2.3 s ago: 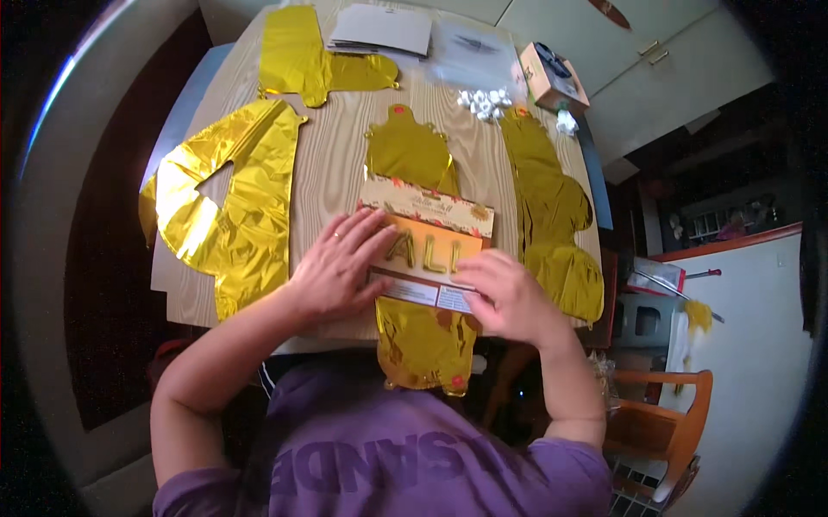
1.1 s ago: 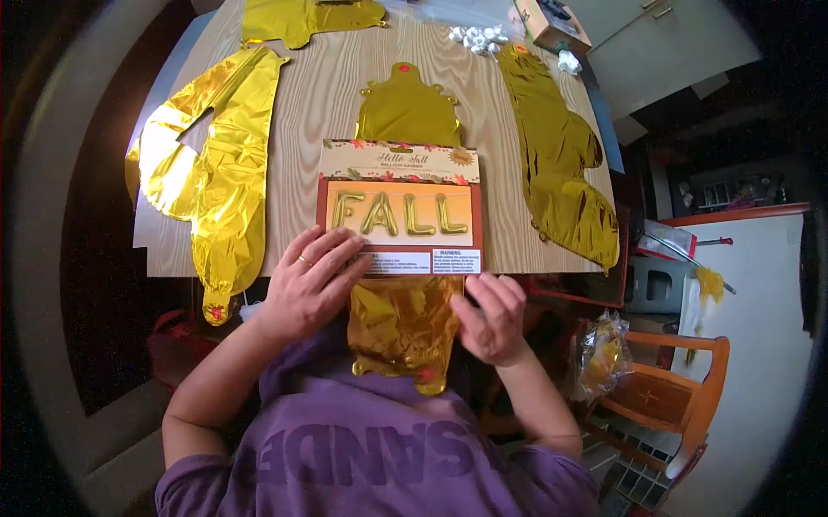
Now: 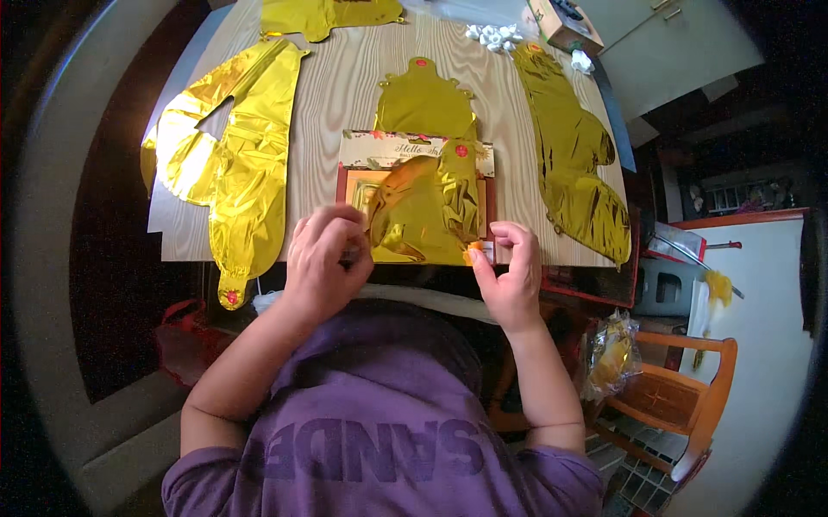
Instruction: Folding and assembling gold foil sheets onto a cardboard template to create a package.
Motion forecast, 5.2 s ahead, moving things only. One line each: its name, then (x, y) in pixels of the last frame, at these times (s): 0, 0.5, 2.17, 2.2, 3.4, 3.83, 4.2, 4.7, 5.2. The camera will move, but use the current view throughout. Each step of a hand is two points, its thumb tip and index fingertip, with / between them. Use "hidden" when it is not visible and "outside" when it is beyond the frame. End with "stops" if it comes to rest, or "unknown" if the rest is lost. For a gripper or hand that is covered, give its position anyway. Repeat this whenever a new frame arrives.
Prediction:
FALL printed cardboard card: (417, 194) (416, 196) (446, 183) (442, 186) (425, 200) stops
gold foil letter balloon: (423, 187) (421, 188) (431, 164) (433, 165) (413, 173) stops
left hand: (365, 246)/(356, 242) (348, 268)/(373, 228) (383, 206)/(370, 142) (383, 208)/(370, 143) (396, 269)/(417, 229) (391, 269)/(413, 230) (391, 269)/(411, 229) (347, 274)/(352, 207) (347, 301)/(361, 251)
right hand: (476, 249)/(489, 242) (472, 254)/(473, 245) (501, 231)/(493, 218) (499, 234)/(491, 221) (493, 243)/(489, 241) (486, 257)/(500, 217) (483, 261)/(499, 223) (439, 278)/(430, 252) (435, 288)/(422, 254)

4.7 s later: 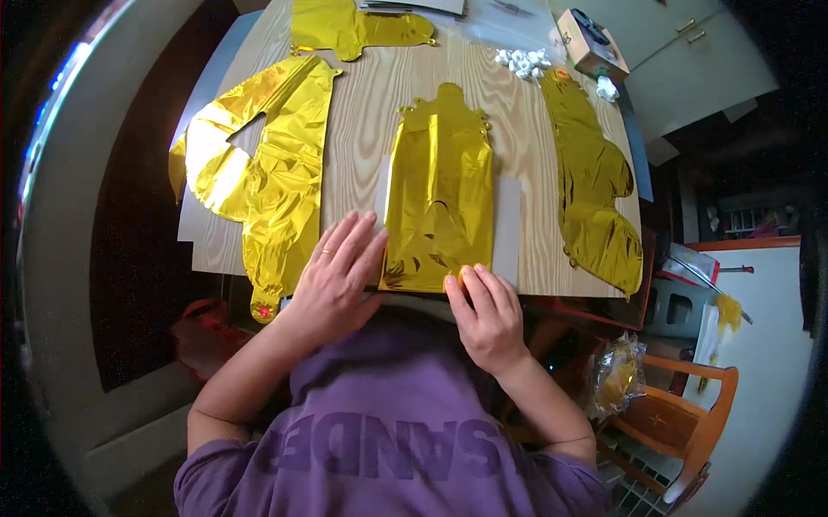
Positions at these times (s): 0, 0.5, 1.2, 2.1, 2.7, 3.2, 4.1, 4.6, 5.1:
FALL printed cardboard card: (448, 229) (447, 229) (448, 228) (480, 227) (446, 250) (449, 251) (427, 329) (432, 352) (438, 366)
gold foil letter balloon: (441, 202) (441, 202) (443, 200) (436, 191) (444, 204) (451, 205) (424, 291) (435, 314) (448, 321)
left hand: (375, 294)/(384, 232) (372, 318)/(389, 273) (424, 295)/(450, 258) (409, 273)/(421, 240) (421, 290)/(430, 223) (426, 291)/(423, 220) (382, 306)/(391, 296) (391, 324)/(383, 268) (389, 319)/(398, 265)
right hand: (461, 302)/(454, 277) (457, 311)/(447, 279) (509, 207)/(521, 180) (533, 186)/(528, 173) (451, 271)/(476, 217) (465, 278)/(489, 229) (476, 359)/(467, 341) (485, 329)/(492, 291) (495, 358)/(522, 300)

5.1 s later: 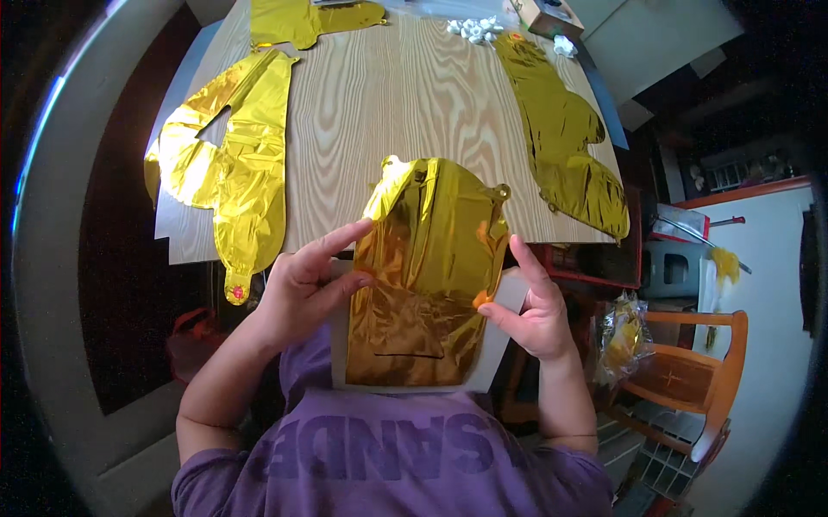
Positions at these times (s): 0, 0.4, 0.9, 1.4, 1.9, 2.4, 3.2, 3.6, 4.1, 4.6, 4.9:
FALL printed cardboard card: (420, 326) (416, 337) (413, 344) (427, 227) (427, 214) (422, 239) (417, 237) (419, 233) (420, 243) stops
gold foil letter balloon: (424, 274) (417, 296) (413, 338) (422, 217) (424, 204) (426, 228) (416, 229) (414, 229) (412, 239) stops
left hand: (362, 281)/(364, 220) (356, 294)/(370, 262) (348, 320)/(337, 317) (352, 179)/(328, 189) (420, 215)/(419, 151) unknown
right hand: (483, 312)/(501, 243) (488, 317)/(485, 274) (490, 328)/(500, 317) (462, 175)/(468, 175) (475, 170)/(497, 143) (479, 274)/(505, 267) (465, 273)/(462, 264) (473, 272)/(470, 261) (478, 270)/(478, 270) stops

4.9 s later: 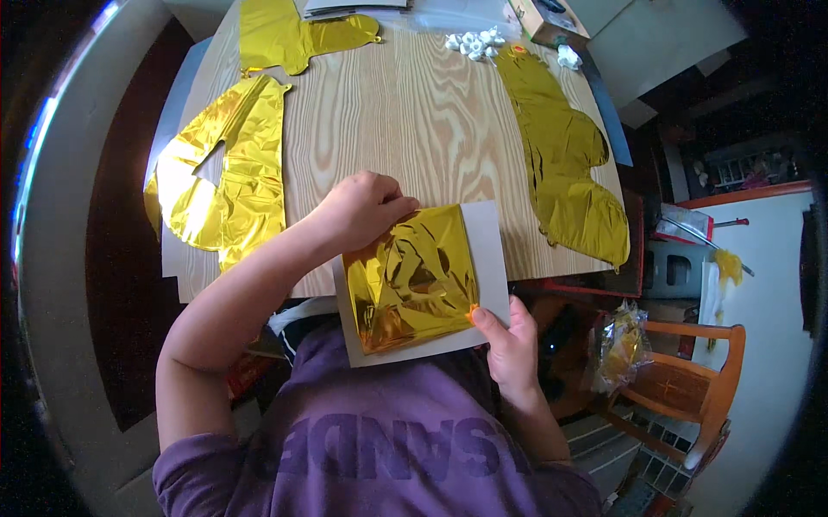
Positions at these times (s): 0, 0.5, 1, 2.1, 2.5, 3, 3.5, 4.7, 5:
FALL printed cardboard card: (422, 282) (435, 282) (434, 279) (416, 260) (417, 258) (414, 250) (408, 250) stops
gold foil letter balloon: (413, 278) (426, 278) (423, 275) (405, 254) (405, 251) (404, 242) (398, 238) stops
left hand: (413, 205)/(392, 221) (429, 228)/(404, 228) (418, 201)/(394, 220) (402, 198)/(397, 188) (399, 250)/(413, 210) (405, 257)/(414, 197) (395, 254)/(408, 189) (388, 245)/(403, 183) (386, 248)/(401, 184)
right hand: (479, 307)/(478, 301) (490, 307)/(490, 298) (490, 307)/(492, 298) (460, 294)/(485, 272) (460, 291)/(486, 268) (460, 286)/(491, 261) (453, 284)/(473, 255) (371, 336)/(358, 287) (372, 338)/(358, 287)

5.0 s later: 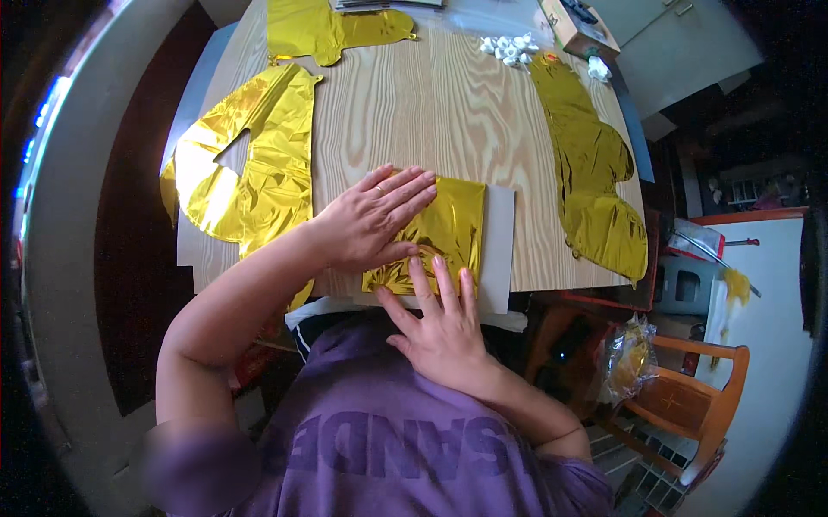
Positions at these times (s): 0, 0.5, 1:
right hand: (394, 339)/(384, 288) (403, 231)/(444, 176) (428, 239)/(470, 183)

